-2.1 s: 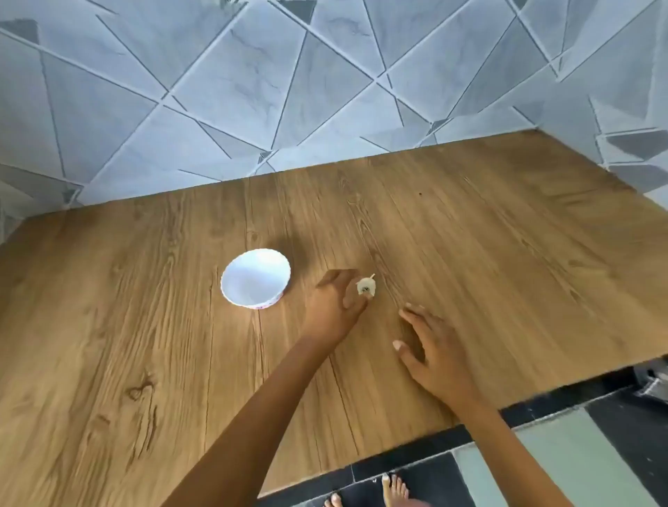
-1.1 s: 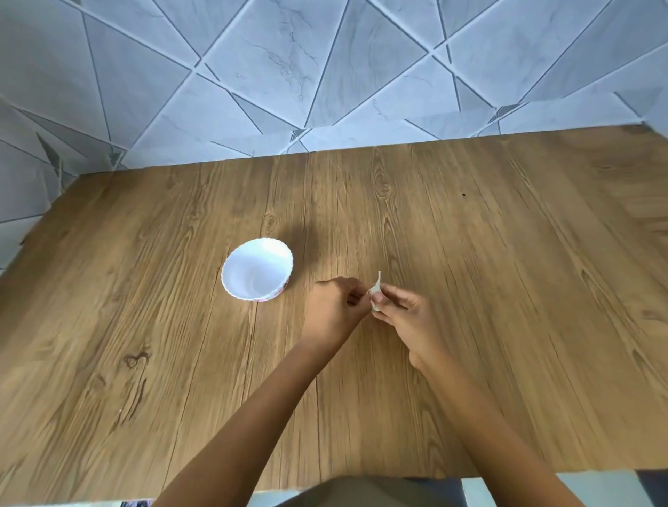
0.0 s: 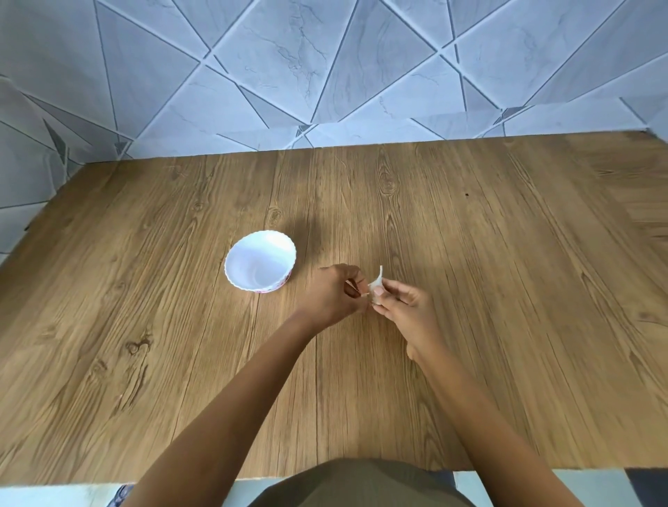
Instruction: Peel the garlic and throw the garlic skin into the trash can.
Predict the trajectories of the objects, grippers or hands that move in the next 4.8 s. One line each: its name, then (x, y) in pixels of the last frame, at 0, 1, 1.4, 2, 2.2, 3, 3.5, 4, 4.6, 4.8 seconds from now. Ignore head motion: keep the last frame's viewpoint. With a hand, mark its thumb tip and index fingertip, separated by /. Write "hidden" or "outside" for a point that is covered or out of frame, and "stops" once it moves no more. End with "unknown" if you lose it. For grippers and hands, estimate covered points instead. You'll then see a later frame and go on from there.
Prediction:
small garlic clove: hidden (309, 347) hidden hidden hidden hidden (296, 362) (291, 358) (293, 359) (299, 358)
left hand: (364, 301)/(363, 295) (304, 349)/(303, 340) (282, 373)/(291, 363) (295, 376)/(298, 369) (298, 375)/(297, 372) (293, 375)/(296, 366) (292, 363)/(297, 353) (286, 348)/(287, 358) (287, 349)/(283, 365) (290, 359)/(291, 366)
right hand: (373, 288)/(373, 278) (315, 348)/(310, 336) (286, 375)/(290, 374) (314, 375)/(332, 330) (316, 374)/(332, 331) (320, 375)/(322, 352) (297, 367)/(295, 373) (295, 361)/(290, 356) (296, 359)/(290, 361) (306, 354)/(300, 355)

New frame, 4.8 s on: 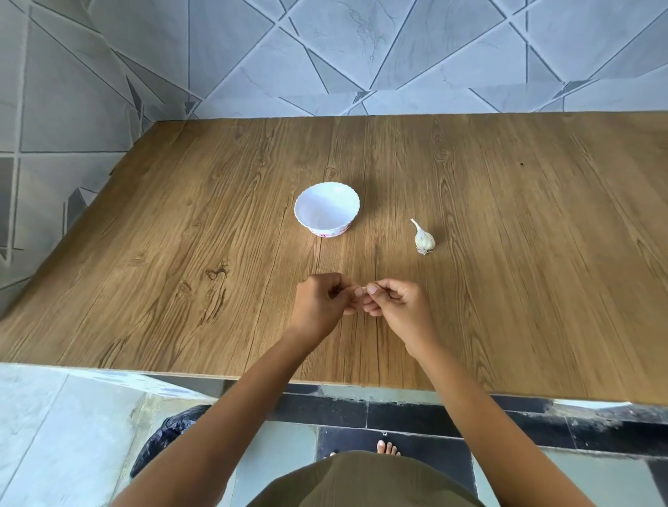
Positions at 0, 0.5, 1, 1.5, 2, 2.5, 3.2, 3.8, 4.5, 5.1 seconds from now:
small garlic clove: (363, 291) (361, 294) (360, 294) (364, 296) (348, 289) (360, 287) (357, 280) (361, 282) stops
left hand: (356, 289)/(357, 295) (355, 291)/(354, 305) (355, 286)/(348, 300) (362, 296)/(366, 288) (346, 291)/(349, 283) (354, 288)/(353, 283) (354, 286)/(349, 283) (355, 287)/(356, 282) (355, 289)/(357, 282) (353, 282)/(360, 277)
right hand: (369, 288)/(362, 290) (376, 290)/(369, 297) (363, 301)/(368, 301) (366, 299)/(364, 297) (362, 303)/(374, 308) (362, 290)/(360, 287) (360, 282)/(357, 282) (366, 286)/(361, 287) stops

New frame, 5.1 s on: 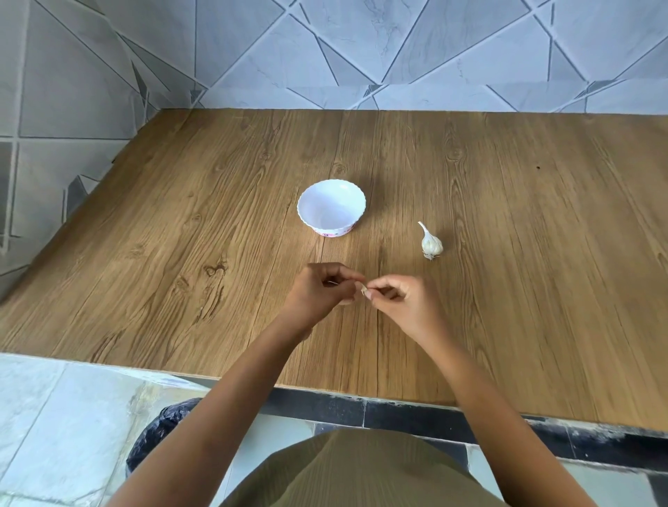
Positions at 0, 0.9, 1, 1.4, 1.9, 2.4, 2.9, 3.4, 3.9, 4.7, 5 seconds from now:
small garlic clove: (363, 289) (362, 301) (362, 302) (361, 304) (362, 305) (356, 293) (363, 291) (365, 295) (358, 294) (364, 299) (364, 297)
left hand: (355, 286)/(363, 282) (361, 293)/(362, 292) (361, 292)/(362, 291) (360, 295)/(360, 293) (363, 297)/(364, 296) (349, 291)/(352, 286) (357, 289)/(359, 290) (360, 296)/(361, 293) (354, 298)/(352, 298) (360, 300)/(359, 297) (358, 298)/(361, 302)
right hand: (366, 293)/(363, 287) (364, 303)/(362, 305) (364, 302)/(364, 305) (362, 305)/(361, 308) (364, 304)/(371, 308) (372, 294)/(370, 300) (362, 298)/(361, 293) (362, 301)/(360, 304) (358, 289)/(363, 296) (363, 303)/(362, 306) (363, 296)/(363, 299)

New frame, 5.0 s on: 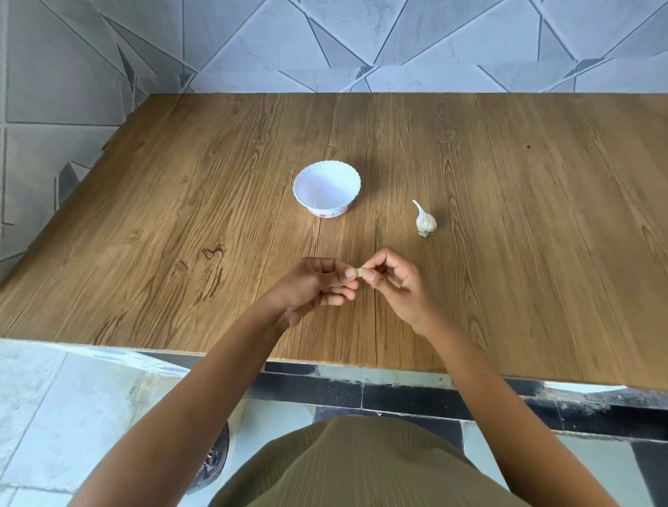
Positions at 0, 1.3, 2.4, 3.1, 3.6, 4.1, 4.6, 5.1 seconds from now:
small garlic clove: (361, 272) (355, 266) (369, 263) (364, 268) (320, 255) (303, 250) (334, 260) (304, 249)
left hand: (356, 274)/(358, 277) (350, 262)/(354, 271) (340, 268)/(345, 269) (359, 271)/(360, 266) (318, 257)/(319, 251) (300, 250)/(301, 246) (327, 263)/(332, 258) (300, 251)/(302, 248)
right hand: (360, 270)/(360, 274) (358, 271)/(354, 265) (371, 262)/(360, 278) (369, 261)/(364, 280) (361, 280)/(366, 265) (367, 287)/(373, 269) (336, 266)/(335, 265) (372, 281)/(366, 270)

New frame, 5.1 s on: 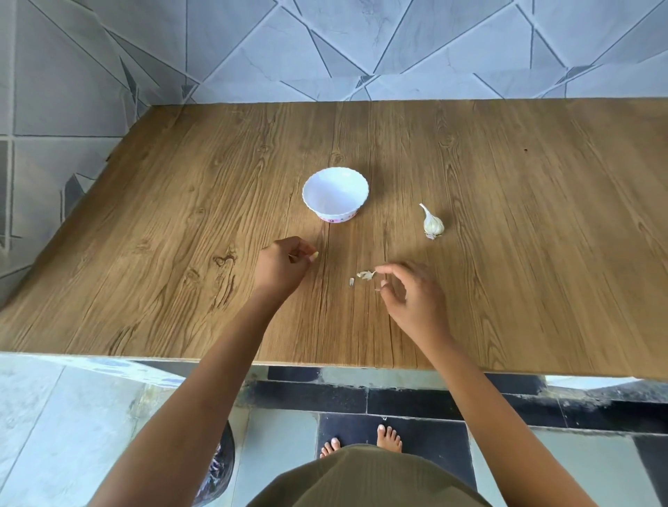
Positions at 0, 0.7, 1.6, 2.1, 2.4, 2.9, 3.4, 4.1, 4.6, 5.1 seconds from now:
papery garlic skin scraps: (365, 275) (365, 275) (396, 264) (412, 279) (430, 283) (411, 285) (410, 290) (408, 291) (391, 292) (296, 323)
left hand: (312, 256)/(313, 253) (341, 276)/(352, 266) (388, 265)/(398, 261) (393, 260)/(402, 259) (376, 285)/(378, 285) (390, 261)/(398, 262) (363, 279)/(367, 278) (382, 275)/(383, 276) (375, 276)/(386, 275) (234, 346)/(234, 330)
right hand: (384, 283)/(378, 272) (397, 297)/(406, 274) (421, 254)/(397, 250) (417, 257)/(404, 250) (434, 262)/(419, 253) (417, 262)/(401, 258) (415, 268)/(396, 260) (414, 270)/(396, 264) (398, 270)/(379, 263) (291, 300)/(266, 308)

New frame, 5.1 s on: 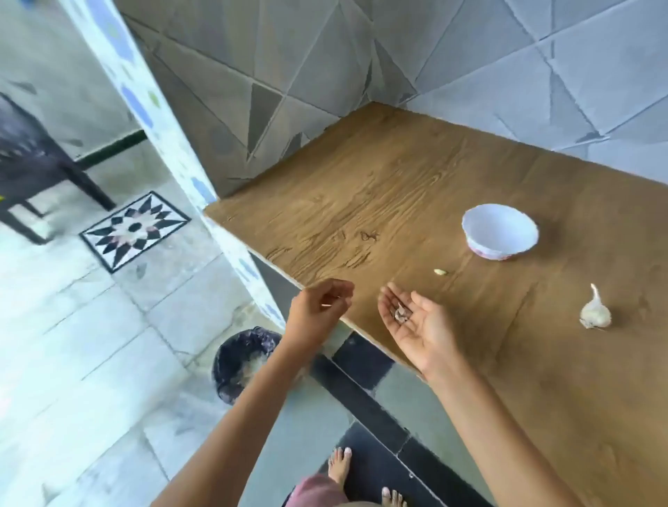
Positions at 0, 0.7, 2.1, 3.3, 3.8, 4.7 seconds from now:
papery garlic skin scraps: (402, 315) (237, 337) hidden hidden hidden hidden
left hand: (346, 301)/(354, 289) (207, 350)/(212, 343) (209, 334)/(206, 327) (437, 272)/(443, 275) (482, 254)/(488, 259) (582, 319)/(611, 306)
right hand: (407, 295)/(385, 288) (239, 327)/(225, 328) (231, 321)/(234, 317) (518, 324)/(526, 317) (516, 326)/(523, 310) (617, 319)/(600, 309)

